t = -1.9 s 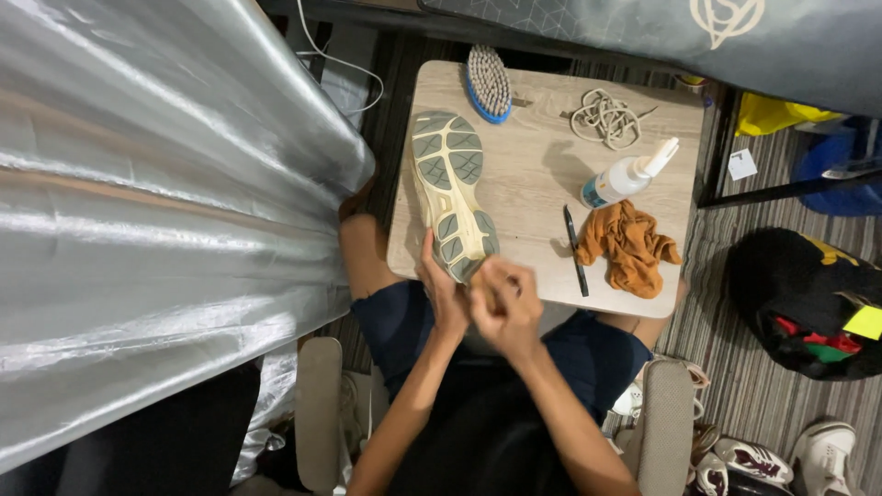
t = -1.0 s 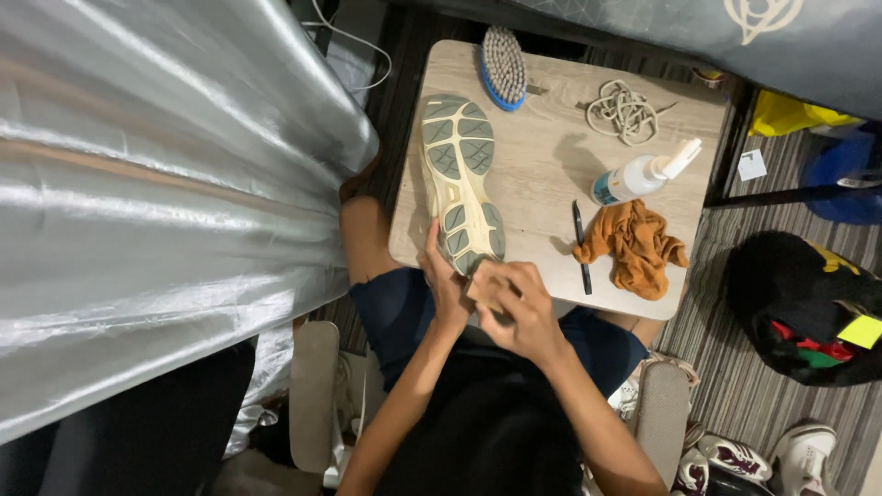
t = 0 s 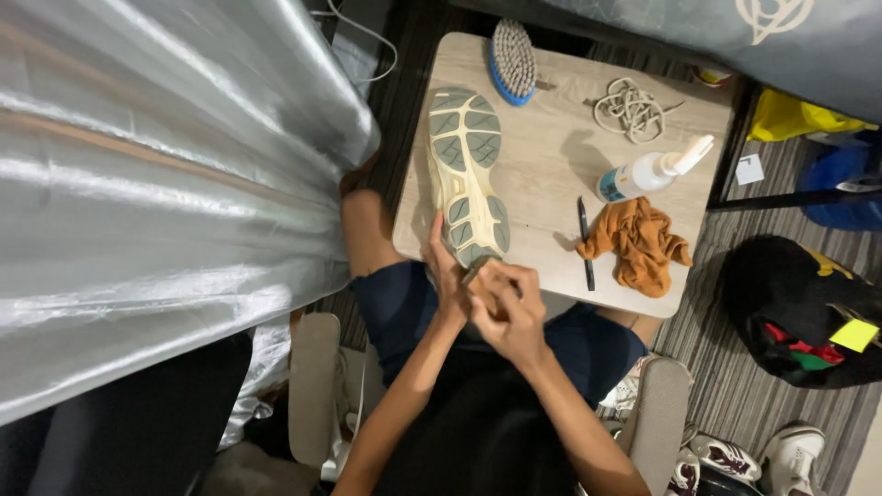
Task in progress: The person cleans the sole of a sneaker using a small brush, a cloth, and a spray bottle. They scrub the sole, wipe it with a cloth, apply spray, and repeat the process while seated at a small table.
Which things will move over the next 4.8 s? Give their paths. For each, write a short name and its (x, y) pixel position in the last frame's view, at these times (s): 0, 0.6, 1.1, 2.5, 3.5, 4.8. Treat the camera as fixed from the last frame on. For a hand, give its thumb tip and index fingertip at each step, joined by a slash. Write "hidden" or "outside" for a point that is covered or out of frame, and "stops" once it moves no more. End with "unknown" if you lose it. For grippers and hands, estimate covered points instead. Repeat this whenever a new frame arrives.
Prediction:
small wooden brush: (485, 281) (528, 279) (489, 273) (493, 246) (484, 244) (497, 238)
left hand: (494, 248)/(435, 208) (487, 262)/(431, 210) (474, 265)/(429, 208) (480, 260)/(447, 215) (481, 267)/(446, 216) (485, 261)/(446, 215)
right hand: (477, 292)/(484, 271) (516, 279)/(528, 253) (475, 278)/(484, 255) (481, 251)/(489, 229) (475, 259)/(484, 239) (485, 254)/(494, 230)

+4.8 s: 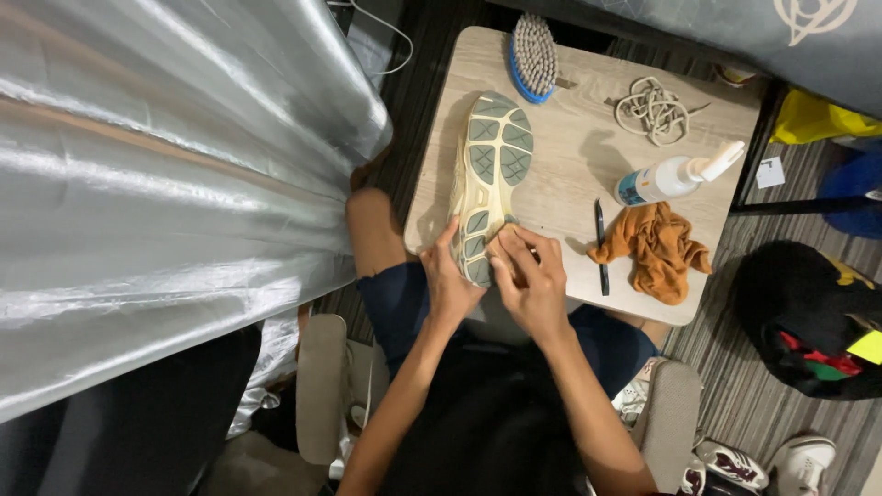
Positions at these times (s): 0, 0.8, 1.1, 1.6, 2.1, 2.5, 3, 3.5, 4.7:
beige sneaker with grey tread: (489, 186) (493, 183) (492, 186) (486, 187) (449, 228) (442, 255) (444, 264) (446, 267) (448, 285)
small wooden brush: (506, 242) (510, 267) (507, 267) (509, 250) (481, 281) (465, 294) (467, 311) (467, 325) (462, 298)
left hand: (492, 264)/(454, 217) (493, 267)/(458, 214) (492, 269)/(458, 212) (490, 272)/(451, 206) (420, 278)/(406, 204) (421, 278)/(423, 217) (434, 286)/(433, 227) (436, 292)/(435, 228) (416, 286)/(429, 244)
right hand: (493, 258)/(503, 234) (501, 279)/(503, 259) (499, 273)/(503, 253) (502, 254)/(509, 226) (490, 284)/(496, 247) (467, 287)/(469, 253) (474, 303)/(469, 269) (469, 318)/(458, 285) (468, 297)/(462, 271)

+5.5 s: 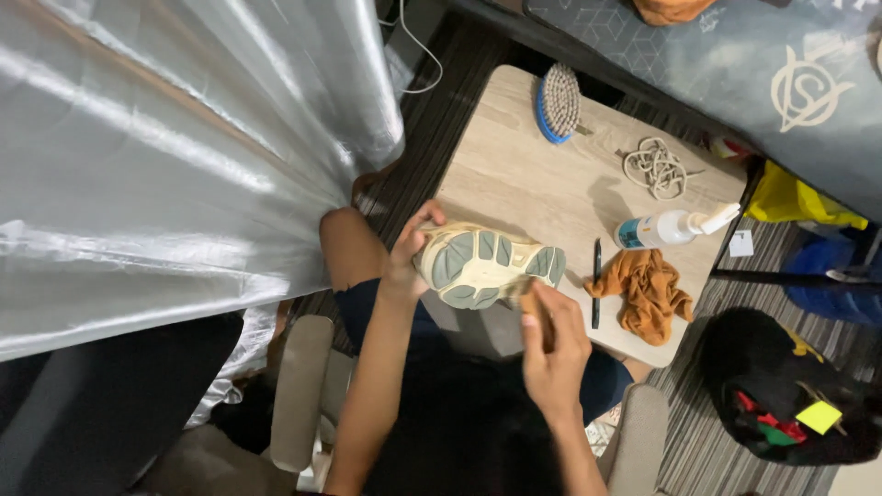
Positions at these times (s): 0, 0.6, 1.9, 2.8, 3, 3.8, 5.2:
beige sneaker with grey tread: (489, 266) (494, 273) (462, 253) (486, 255) (499, 251) (502, 239) (540, 235)
small wooden brush: (533, 307) (510, 277) (726, 265) (727, 198) stops
orange cloth: (644, 292) (644, 292) (644, 292) (652, 291) (548, 276) (533, 263) (549, 255)
left hand: (423, 236)/(441, 229) (430, 236)/(436, 241) (426, 224)/(433, 233) (423, 223)/(432, 227) (427, 223)/(436, 226) (434, 229)/(437, 232) (474, 230)/(475, 229)
right hand: (530, 314)/(537, 285) (484, 294)/(506, 269) (743, 256)/(731, 252) (652, 307)/(673, 297) (546, 296)/(566, 267) (503, 273)/(505, 258) (526, 252)/(537, 234)

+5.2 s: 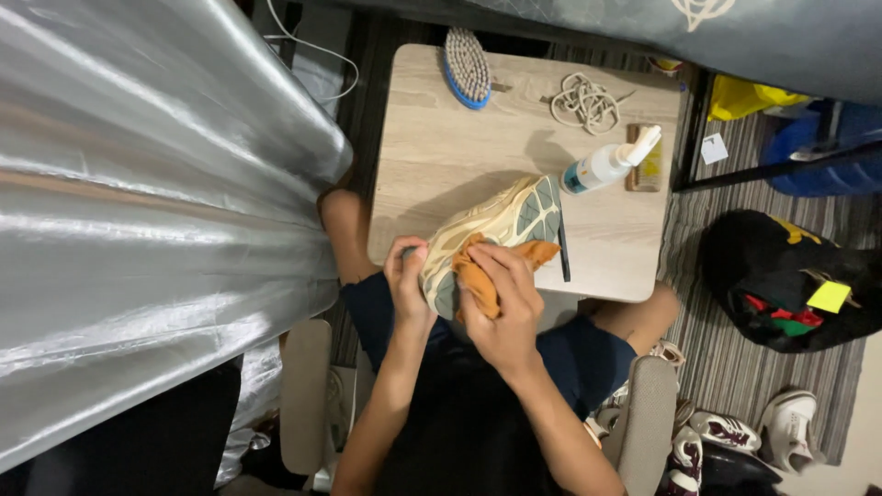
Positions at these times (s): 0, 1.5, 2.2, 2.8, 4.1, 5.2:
orange cloth: (488, 273) (500, 300) (483, 299) (492, 283) (507, 288) (514, 291)
left hand: (423, 251)/(424, 249) (428, 231)/(431, 239) (421, 233)/(423, 242) (432, 235)/(432, 238) (429, 230)/(430, 234) (441, 222)/(439, 225)
right hand: (468, 272)/(472, 253) (471, 335)/(476, 317) (476, 289)/(476, 269) (492, 259)/(476, 251) (495, 273)/(499, 267) (500, 264)/(497, 265)

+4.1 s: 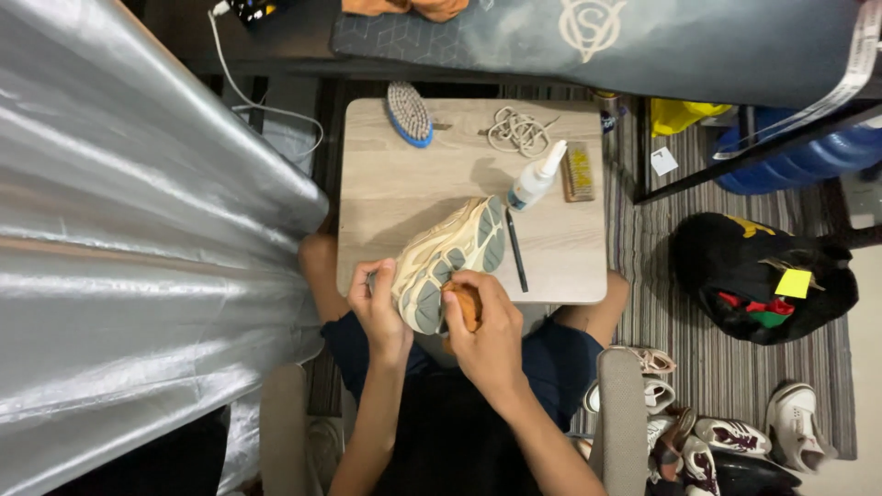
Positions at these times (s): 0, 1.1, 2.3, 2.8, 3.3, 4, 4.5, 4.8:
beige sneaker with grey tread: (449, 259) (449, 265) (447, 270) (444, 267) (442, 267) (442, 268) (427, 273) (421, 271)
orange cloth: (463, 304) (466, 309) (454, 320) (451, 328) (466, 298) (454, 310) (463, 307) (439, 330)
left hand: (392, 261)/(393, 264) (402, 253)/(401, 256) (403, 259)/(404, 258) (390, 259)/(391, 259) (384, 259)/(386, 260) (382, 266)/(384, 268) (395, 261)/(389, 263) (385, 258)/(369, 265)
right hand: (447, 290)/(450, 283) (449, 280)/(445, 281) (444, 286)/(436, 281) (444, 309)/(438, 307) (456, 285)/(452, 281) (443, 292)/(439, 291) (455, 284)/(457, 271) (426, 309)/(423, 289)

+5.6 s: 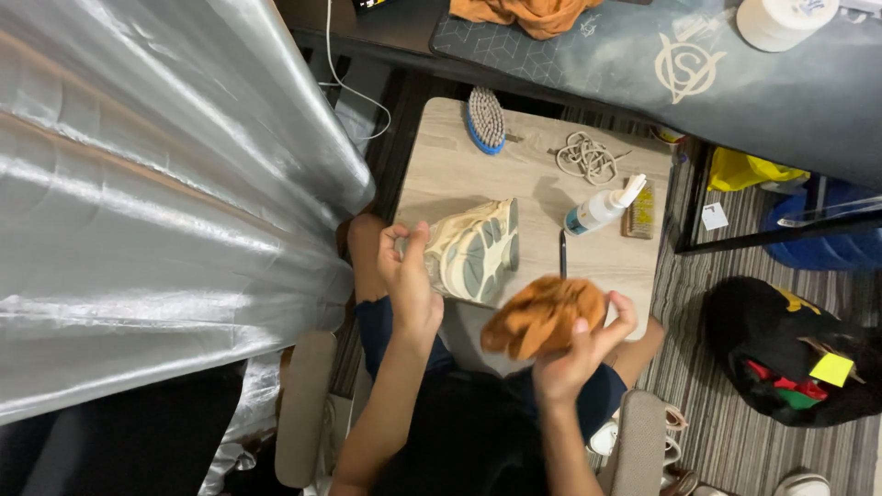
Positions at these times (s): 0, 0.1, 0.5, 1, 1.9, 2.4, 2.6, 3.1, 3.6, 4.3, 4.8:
beige sneaker with grey tread: (471, 252) (473, 251) (480, 250) (484, 252) (482, 248) (482, 255) (484, 257) (485, 257) (489, 256) stops
orange cloth: (546, 317) (551, 292) (531, 300) (529, 262) (544, 278) (527, 244) (496, 261) (482, 273) (474, 282) (501, 280) (499, 281)
left hand: (421, 226)/(408, 241) (418, 228)/(406, 241) (416, 237)/(410, 249) (423, 238)/(416, 246) (421, 238)/(418, 250) (416, 249)/(414, 258) (413, 252)/(409, 257) (418, 252)/(413, 255) (425, 248)/(416, 251) (433, 250)/(423, 250) (435, 248)/(424, 248)
right hand: (568, 321)/(604, 300) (554, 309)/(605, 294) (540, 277)/(550, 262) (522, 273)/(545, 243) (539, 273)/(560, 255) (515, 258)/(537, 227) (485, 271)/(498, 244) (476, 282)/(478, 255) (472, 283)/(470, 264) (500, 282)/(500, 270) (502, 283)/(497, 272)

